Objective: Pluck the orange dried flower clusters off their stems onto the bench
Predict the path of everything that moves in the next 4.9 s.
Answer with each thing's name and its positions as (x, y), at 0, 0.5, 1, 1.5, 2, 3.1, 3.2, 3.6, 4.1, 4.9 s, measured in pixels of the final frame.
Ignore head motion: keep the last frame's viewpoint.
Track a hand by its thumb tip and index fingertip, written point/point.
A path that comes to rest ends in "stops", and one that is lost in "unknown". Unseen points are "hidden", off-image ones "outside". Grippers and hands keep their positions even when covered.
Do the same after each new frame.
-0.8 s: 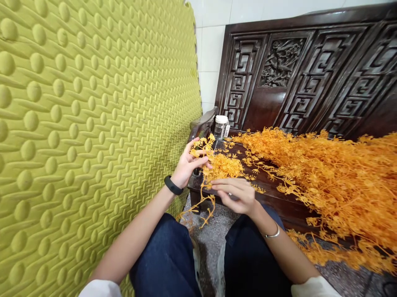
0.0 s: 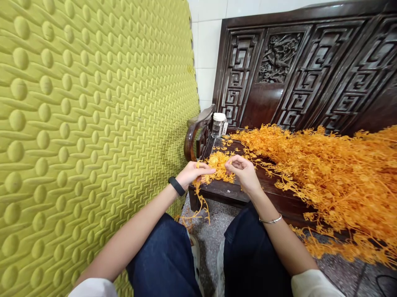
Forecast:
orange dried flower stem: (199, 188) (205, 189) (198, 182) (204, 187) (200, 187) (210, 183) (211, 183) (215, 183) (198, 185) (197, 188)
left hand: (218, 170)/(213, 174) (225, 169)/(217, 171) (215, 163)/(207, 167) (222, 173)/(211, 179) (222, 176)/(219, 179) (235, 165)/(226, 171) (236, 164)/(227, 171) (234, 163)/(226, 170) (220, 169)/(212, 170) (221, 177)/(215, 181)
right hand: (224, 166)/(228, 165) (232, 156)/(235, 159) (253, 150)/(256, 149) (233, 157)/(235, 149) (222, 173)/(222, 170) (240, 155)/(243, 158) (242, 155)/(244, 158) (249, 151)/(250, 155) (262, 149)/(268, 149) (221, 171)/(218, 168)

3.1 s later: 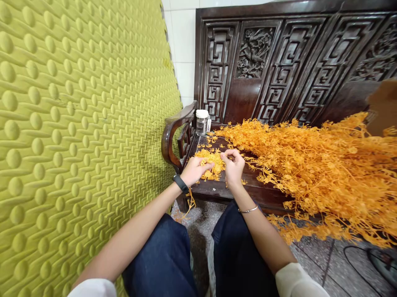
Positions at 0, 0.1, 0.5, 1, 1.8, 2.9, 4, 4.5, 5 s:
orange dried flower stem: (192, 186) (193, 185) (196, 185) (179, 189) (177, 192) (171, 193) (178, 191) (181, 188) (179, 182)
left hand: (216, 164)/(208, 171) (217, 163)/(208, 171) (215, 162)/(208, 170) (200, 170)/(193, 171) (202, 178)/(196, 183) (198, 170)/(194, 175) (206, 178)/(199, 164) (209, 168)/(202, 178) (189, 165)/(189, 168)
right hand: (222, 153)/(224, 156) (223, 152)/(226, 156) (230, 147)/(232, 152) (242, 145)/(248, 145) (201, 172)/(199, 169) (241, 150)/(247, 149) (203, 172)/(205, 170) (210, 162)/(214, 165) (247, 149)/(250, 150)

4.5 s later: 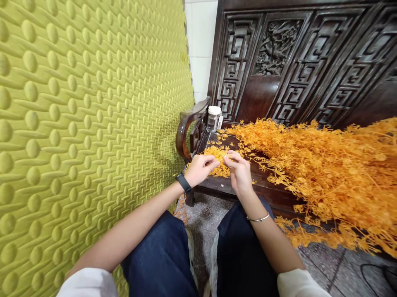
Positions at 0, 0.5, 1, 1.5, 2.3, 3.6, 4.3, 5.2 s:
orange dried flower stem: (194, 180) (192, 173) (191, 174) (202, 179) (205, 178) (205, 173) (210, 179) (207, 181)
left hand: (222, 163)/(215, 172) (203, 158)/(202, 162) (194, 153)/(198, 153) (223, 166)/(214, 169) (220, 161)/(216, 166) (213, 149)/(210, 157) (222, 161)/(216, 164) (208, 159)/(209, 161)
right hand: (223, 158)/(226, 161) (261, 148)/(264, 149) (237, 157)/(238, 150) (221, 162)/(223, 163) (217, 167)/(221, 169) (229, 159)/(228, 153) (226, 160)/(233, 163) (213, 177)/(216, 182)

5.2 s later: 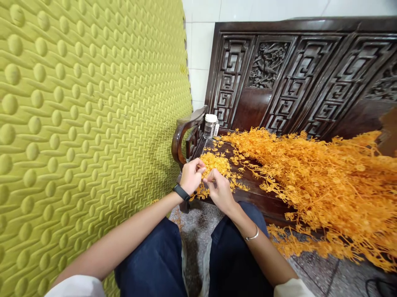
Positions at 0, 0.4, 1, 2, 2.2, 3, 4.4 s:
orange dried flower stem: (200, 186) (198, 180) (197, 178) (198, 181) (197, 178) (191, 174) (190, 184)
left hand: (201, 166)/(202, 167) (204, 159)/(203, 160) (208, 163)/(205, 164) (201, 151)/(196, 156) (202, 152)/(197, 156) (198, 162)/(195, 168) (198, 184)/(189, 188)
right hand: (206, 183)/(208, 188) (211, 174)/(213, 169) (237, 161)/(240, 156) (204, 180)/(205, 172) (206, 177)/(207, 173) (219, 172)/(221, 179) unknown

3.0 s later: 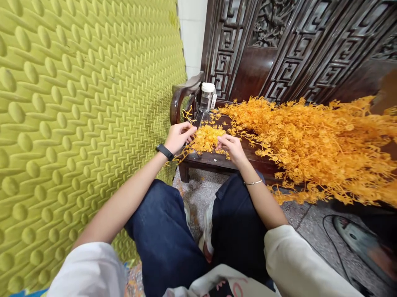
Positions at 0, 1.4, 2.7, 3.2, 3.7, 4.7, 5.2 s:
orange dried flower stem: (191, 140) (191, 150) (188, 156) (190, 156) (187, 157) (185, 150) (190, 147)
left hand: (197, 129)/(194, 134) (198, 149)/(189, 153) (195, 152)/(186, 155) (195, 152)/(187, 154) (191, 150)/(185, 154) (184, 142)/(185, 146) (192, 136)/(190, 139)

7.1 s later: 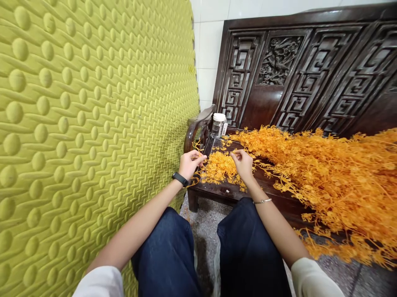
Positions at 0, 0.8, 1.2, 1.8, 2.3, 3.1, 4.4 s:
orange dried flower stem: (201, 167) (205, 173) (206, 174) (204, 176) (199, 183) (202, 173) (203, 172)
left hand: (208, 156)/(203, 159) (213, 156)/(208, 160) (219, 175)/(215, 165) (217, 166)/(214, 171) (212, 178)/(210, 180) (217, 170)/(211, 162) (213, 172)/(214, 165)
right hand: (231, 153)/(233, 156) (212, 175)/(212, 174) (215, 165)/(217, 165) (215, 162)/(219, 164) (238, 152)/(243, 151) (212, 167)/(213, 169) (232, 159)/(234, 149)

